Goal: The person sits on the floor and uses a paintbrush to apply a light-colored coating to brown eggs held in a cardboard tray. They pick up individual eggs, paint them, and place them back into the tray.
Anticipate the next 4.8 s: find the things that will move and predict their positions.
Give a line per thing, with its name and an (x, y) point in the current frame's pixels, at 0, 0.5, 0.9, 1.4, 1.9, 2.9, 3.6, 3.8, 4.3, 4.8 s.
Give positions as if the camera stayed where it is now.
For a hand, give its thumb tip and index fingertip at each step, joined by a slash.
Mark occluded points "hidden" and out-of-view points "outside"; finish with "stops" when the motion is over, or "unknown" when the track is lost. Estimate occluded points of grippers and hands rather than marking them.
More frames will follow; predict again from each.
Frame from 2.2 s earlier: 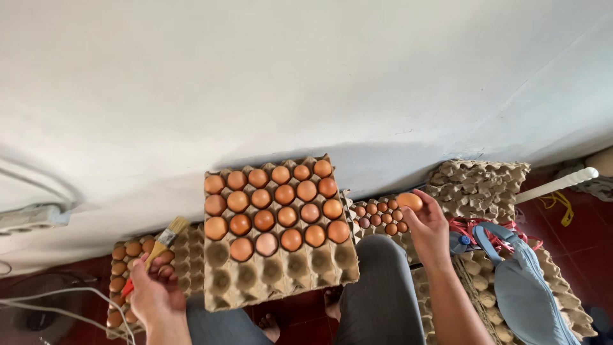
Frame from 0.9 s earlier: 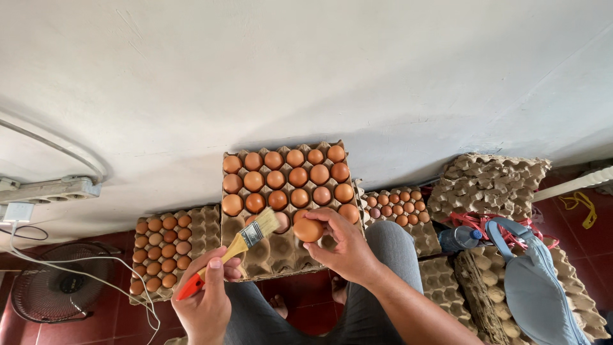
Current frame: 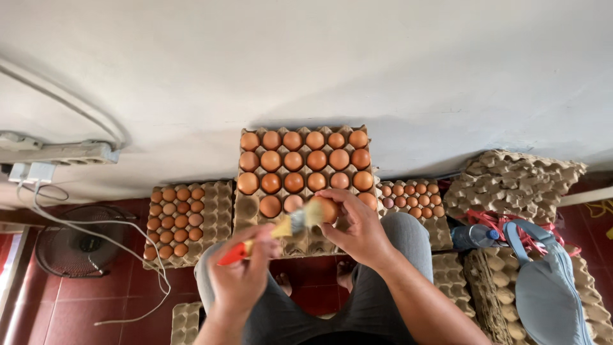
paintbrush with red-tipped handle: (273, 231) (257, 218) (258, 220) (277, 233) (286, 234) (289, 245) (286, 232) (298, 239) (309, 247) (285, 244)
brown egg: (324, 210) (325, 208) (322, 211) (321, 208) (318, 208) (324, 192) (321, 201) (325, 197) (329, 194) (330, 196)
left hand: (263, 237)/(270, 232) (251, 223)/(253, 216) (252, 222)/(254, 214) (267, 237)/(275, 227) (276, 238)/(282, 232) (284, 259)/(284, 242) (286, 241)/(282, 228) (297, 251)/(296, 238) (310, 259)/(306, 250) (282, 252)/(283, 239)
right hand: (321, 225)/(321, 194) (320, 222)/(319, 196) (320, 225)/(316, 198) (332, 227)/(317, 195) (321, 228)/(318, 192) (333, 203)/(319, 185) (328, 190)/(314, 191) (334, 186)/(318, 184) (355, 175)/(322, 178) (339, 184)/(324, 184)

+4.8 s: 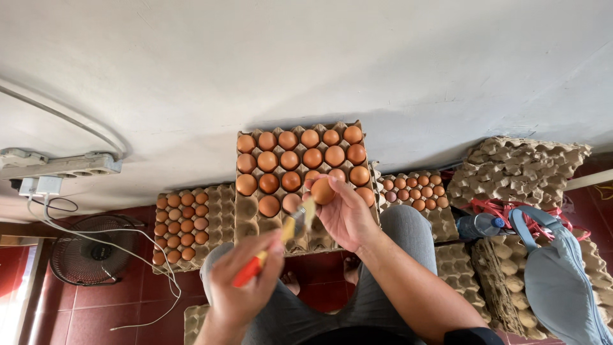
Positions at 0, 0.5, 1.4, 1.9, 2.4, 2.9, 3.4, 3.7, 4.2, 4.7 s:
paintbrush with red-tipped handle: (279, 240) (262, 205) (267, 210) (295, 224) (291, 227) (312, 239) (326, 234) (299, 225) (299, 231) (305, 230)
left hand: (276, 247)/(276, 235) (250, 208)/(258, 205) (255, 215)/(262, 210) (301, 236)/(297, 221) (293, 241)/(290, 226) (318, 256)/(313, 242) (334, 249)/(329, 237) (308, 243)/(301, 225) (305, 253)/(299, 234) (311, 249)/(305, 234)
right hand: (331, 178)/(317, 179) (332, 184)/(312, 174) (331, 184)/(309, 172) (333, 181)/(309, 171) (330, 187)/(309, 172) (346, 176)/(313, 177) (352, 178)/(312, 172) (331, 187)/(318, 175) (340, 176)/(318, 170) (337, 178)/(318, 172)

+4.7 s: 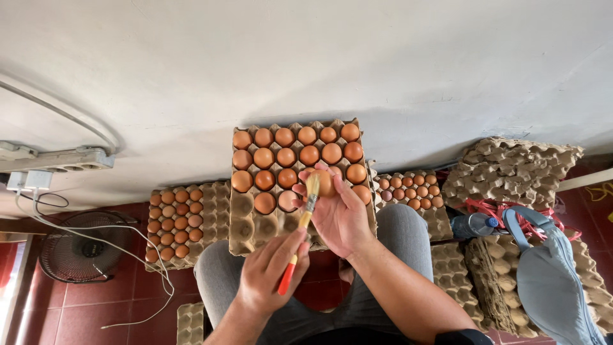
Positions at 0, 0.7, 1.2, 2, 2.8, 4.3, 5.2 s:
paintbrush with red-tipped handle: (302, 228) (274, 216) (240, 221) (270, 204) (261, 200) (255, 200) (177, 207)
brown egg: (322, 183) (324, 180) (323, 183) (313, 192) (310, 188) (314, 183) (250, 193)
left hand: (308, 248)/(302, 232) (270, 232)/(266, 216) (224, 229)/(233, 221) (257, 201)/(267, 201) (247, 194)/(259, 194) (237, 197)/(249, 196) (165, 213)/(173, 209)
right hand: (335, 176)/(316, 170) (341, 172)/(319, 165) (317, 194)/(319, 168) (313, 210)/(305, 174) (306, 209)/(303, 178) (314, 198)/(313, 169) (251, 209)/(244, 179)

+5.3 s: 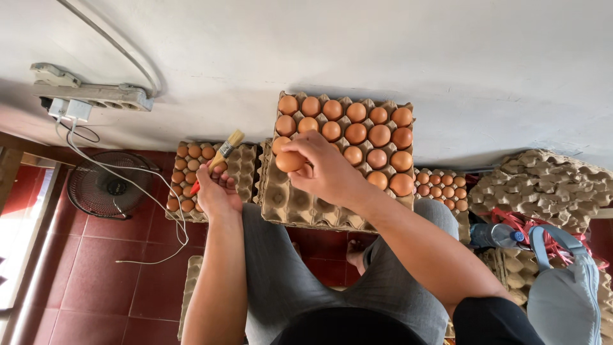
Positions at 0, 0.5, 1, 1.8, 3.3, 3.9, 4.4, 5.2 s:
paintbrush with red-tipped handle: (216, 161) (218, 158) (220, 157) (217, 162) (224, 154) (223, 156) (228, 185) (341, 225)
brown egg: (290, 160) (280, 167) (276, 170) stops
brown egg: (437, 202) (437, 202) (437, 202) (437, 202) (441, 200) (477, 183) (423, 188) (382, 202)
left hand: (204, 166)/(212, 163) (206, 163)/(213, 160) (206, 163)/(211, 161) (207, 163)/(212, 175) (212, 157)/(218, 158) (211, 161)/(217, 159) (197, 187)/(218, 185) (328, 231)/(335, 222)
right hand: (292, 174)/(285, 147) (283, 178)/(276, 165) (279, 180)/(277, 162) (480, 176)/(479, 169) (436, 200)/(448, 202) (473, 186)/(484, 178) (413, 203)/(424, 174) (379, 221)/(381, 187)

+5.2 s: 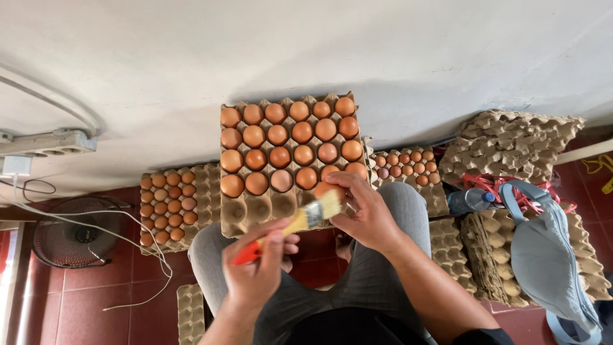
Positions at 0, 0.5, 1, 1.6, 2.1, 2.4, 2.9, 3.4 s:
paintbrush with red-tipped handle: (290, 226) (291, 220) (280, 220) (278, 222) (295, 219) (269, 218) (290, 220) (275, 216)
brown egg: (329, 195) (326, 193) (326, 190) (327, 189) (322, 187) (326, 190) (325, 180) (323, 186)
left hand: (279, 235)/(285, 225) (276, 229)/(284, 217) (268, 230)/(271, 218) (263, 232)/(269, 221) (285, 228)/(290, 214) (254, 226)/(259, 217) (296, 241)/(290, 220) (270, 223)/(271, 211)
right hand: (333, 213)/(327, 181) (329, 209)/(318, 179) (322, 208)/(319, 176) (320, 207)/(312, 175) (325, 205)/(316, 171) (317, 207)/(316, 177) (319, 197)/(319, 163) (315, 201)/(315, 170)

